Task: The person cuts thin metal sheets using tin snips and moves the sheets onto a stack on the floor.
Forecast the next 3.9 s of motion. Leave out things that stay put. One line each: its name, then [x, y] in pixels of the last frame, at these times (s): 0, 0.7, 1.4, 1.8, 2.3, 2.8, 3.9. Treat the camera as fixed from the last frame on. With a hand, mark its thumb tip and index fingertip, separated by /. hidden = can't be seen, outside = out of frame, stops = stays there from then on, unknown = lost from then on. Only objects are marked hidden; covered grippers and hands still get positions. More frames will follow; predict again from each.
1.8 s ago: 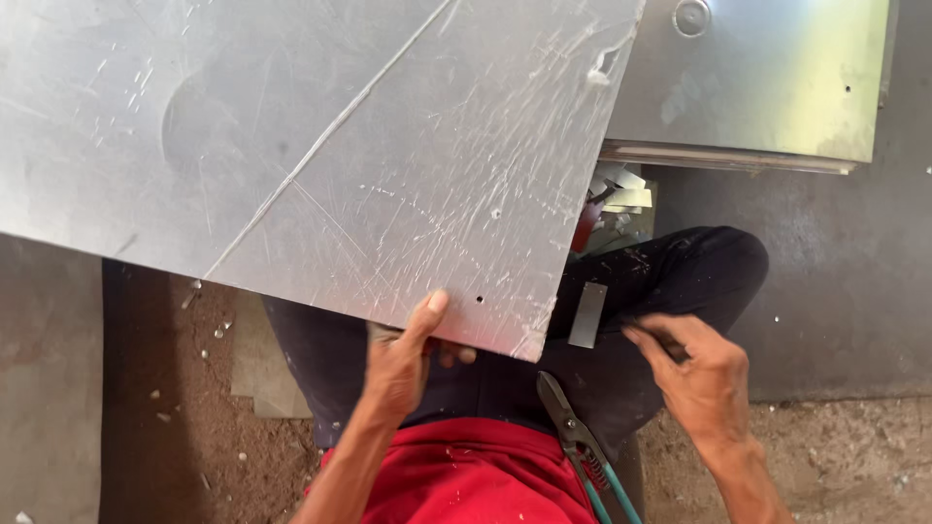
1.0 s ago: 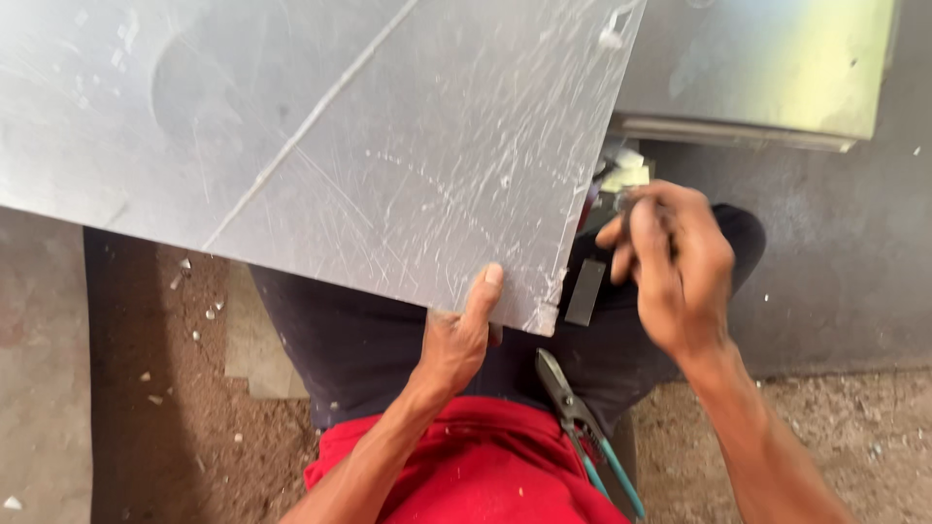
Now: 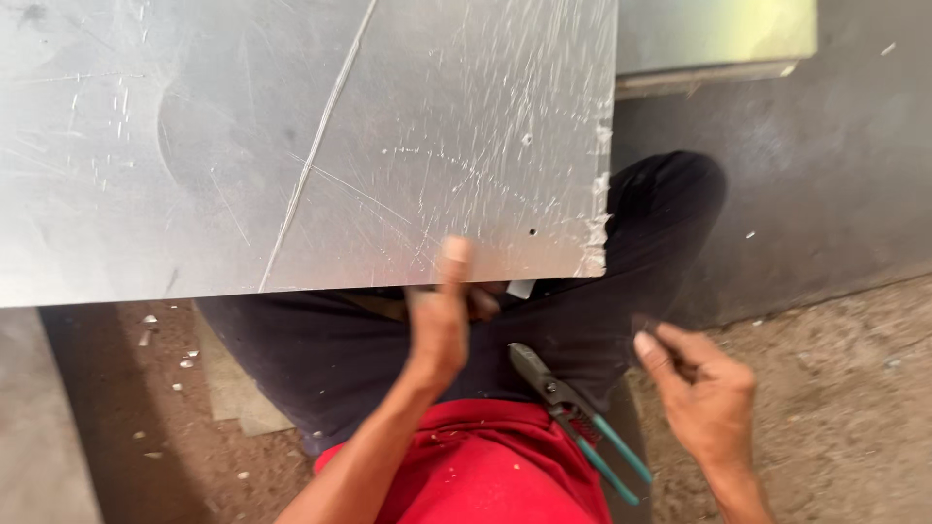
scratched metal sheet with a crease: [313, 138] [364, 149] [401, 146] [408, 159] [340, 189] [82, 284] [102, 257]
tin snips with teal handles: [568, 408] [568, 408] [594, 337] [594, 315] [580, 377] [455, 342] [342, 370]
small dark notched metal marking gauge: [651, 329] [650, 255] stops
left hand: [456, 248]/[478, 266] [452, 255]/[456, 265] [565, 236]/[566, 242] [567, 249]/[565, 241] [535, 258]/[530, 272] [181, 430]/[175, 413] [226, 419]/[243, 418]
right hand: [636, 343]/[645, 325] [643, 436]/[664, 374] [604, 424]/[562, 379] [599, 397]/[574, 368] [609, 448]/[602, 442] [539, 405]/[494, 380] [367, 415]/[366, 399]

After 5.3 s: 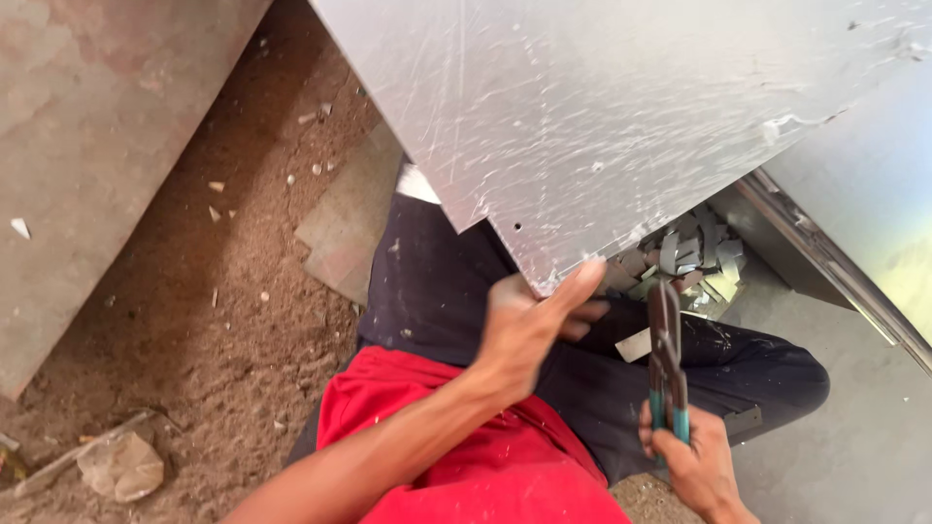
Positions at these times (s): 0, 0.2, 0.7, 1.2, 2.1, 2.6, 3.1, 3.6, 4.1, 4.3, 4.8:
scratched metal sheet with a crease: [582, 102] [549, 81] [514, 100] [502, 103] [724, 192] [716, 208] [674, 185] [529, 97] [492, 102] [478, 112] [485, 117]
tin snips with teal handles: [667, 364] [657, 358] [615, 308] [621, 294] [686, 417] [681, 424] [670, 396] [608, 376] [627, 290] [614, 277] [630, 274]
left hand: [590, 279]/[597, 284] [550, 266]/[558, 275] [463, 280]/[473, 253] [454, 270]/[463, 248] [769, 355]/[761, 349] [757, 369]/[750, 358] [724, 357]/[717, 350] [526, 266]/[499, 245] [495, 247]/[493, 228] [483, 228]/[498, 221] [486, 228]/[498, 223]
right hand: [659, 435]/[646, 423] [667, 413]/[651, 403] [663, 386]/[623, 347] [662, 328]/[657, 323] [641, 477]/[632, 407] [640, 463]/[631, 431] [614, 416]/[603, 411] [612, 433]/[606, 425] [664, 373]/[621, 327] [655, 349]/[623, 313] [667, 324]/[661, 315]

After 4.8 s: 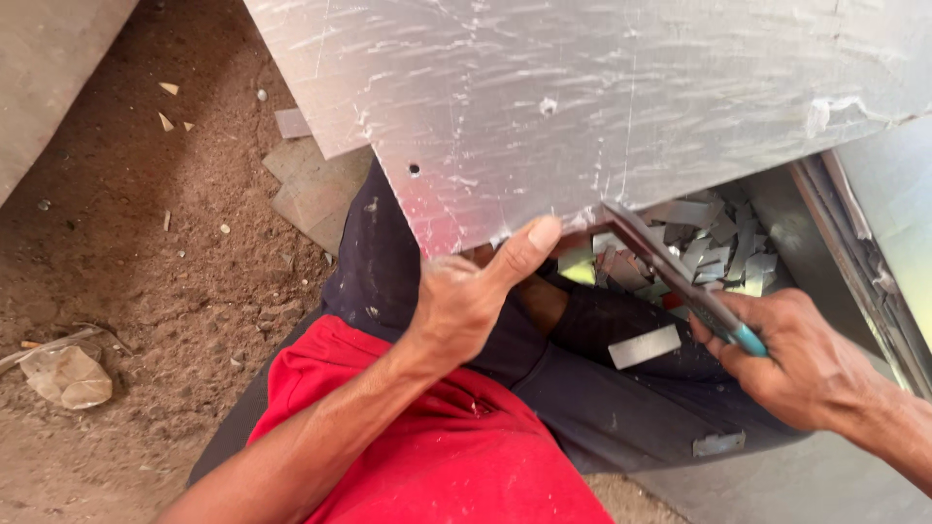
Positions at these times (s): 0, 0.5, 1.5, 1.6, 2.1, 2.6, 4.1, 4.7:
scratched metal sheet with a crease: [553, 95] [520, 93] [547, 88] [556, 84] [538, 90] [565, 66] outside hidden
tin snips with teal handles: [677, 279] [579, 303] [643, 292] [604, 328] [614, 271] [546, 283] hidden hidden
left hand: [541, 237]/[550, 226] [548, 242]/[557, 214] [535, 225]/[535, 217] [544, 228]/[543, 223] [518, 221]/[518, 217] [462, 217]/[465, 196] outside outside
right hand: [714, 341]/[706, 328] [556, 394]/[541, 365] [672, 369]/[652, 345] [601, 419]/[570, 368] [648, 341]/[641, 331] [551, 367]/[536, 343] outside outside

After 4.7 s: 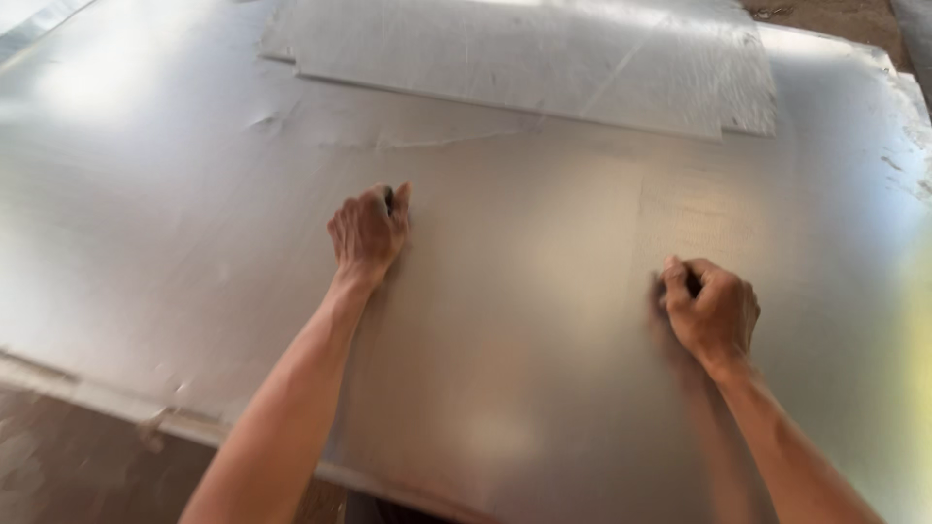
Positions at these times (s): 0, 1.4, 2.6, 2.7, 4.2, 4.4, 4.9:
smooth metal sheet with a ring mark: [481, 291] [742, 396] [745, 493] [756, 495] [750, 509] [747, 507] [714, 521]
left hand: [411, 189]/[392, 219] outside outside outside outside outside outside
right hand: [669, 258]/[666, 280] outside outside outside outside outside outside

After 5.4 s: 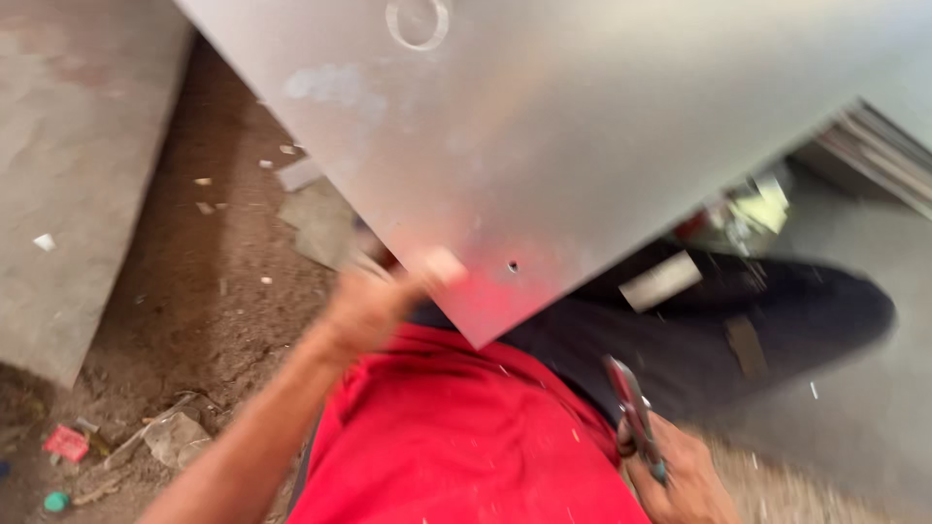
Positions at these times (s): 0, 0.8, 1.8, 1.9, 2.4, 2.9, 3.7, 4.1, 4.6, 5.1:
smooth metal sheet with a ring mark: [524, 116] [496, 121] [773, 190] [759, 193] [748, 184] [717, 155] [789, 134] [850, 160] [849, 168] [714, 124]
tin snips with teal handles: [636, 419] [624, 354] [601, 411] [602, 413] [623, 400] [652, 377] [657, 453] [610, 358] [620, 354] [640, 428]
left hand: [455, 266]/[452, 241] [430, 259]/[435, 258] [816, 342]/[801, 335] [802, 342]/[787, 333] [788, 352]/[778, 349] [735, 368]/[728, 364] [771, 337]/[760, 329] [874, 346]/[865, 338] [874, 350]/[868, 343] [749, 286]/[739, 271]
right hand: [634, 455]/[627, 428] [633, 402]/[626, 389] [687, 476]/[669, 421] [684, 459]/[673, 424] [715, 443]/[695, 403] [740, 420]/[718, 411] [701, 492]/[685, 467] [716, 432]/[699, 384] [721, 426]/[708, 399] [675, 505]/[662, 448]

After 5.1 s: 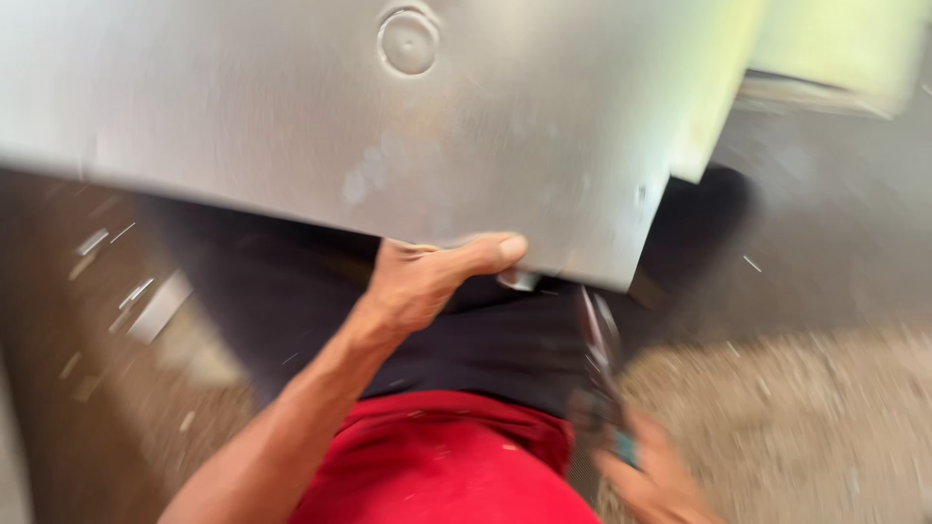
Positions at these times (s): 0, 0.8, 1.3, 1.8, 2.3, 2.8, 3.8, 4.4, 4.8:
smooth metal sheet with a ring mark: [393, 109] [294, 164] [309, 159] [312, 143] [472, 103] [465, 109] [448, 95] [424, 103] [449, 104]
tin snips with teal handles: [603, 376] [491, 322] [478, 316] [596, 366] [611, 325] [609, 324] [605, 356] [571, 300] [592, 295]
left hand: [511, 245]/[506, 231] [343, 323]/[326, 262] [354, 341]/[349, 277] [349, 278]/[364, 269] [613, 229]/[629, 238] [609, 231]/[625, 242] [421, 172]/[431, 177] [469, 196]/[482, 193] [470, 190]/[477, 186]
right hand: [605, 457]/[583, 404] [533, 394]/[508, 351] [518, 369]/[523, 356] [613, 432]/[599, 419] [577, 407]/[559, 383] [579, 398]/[569, 392] [606, 425]/[588, 411] [594, 380]/[575, 345] [645, 373]/[640, 371]

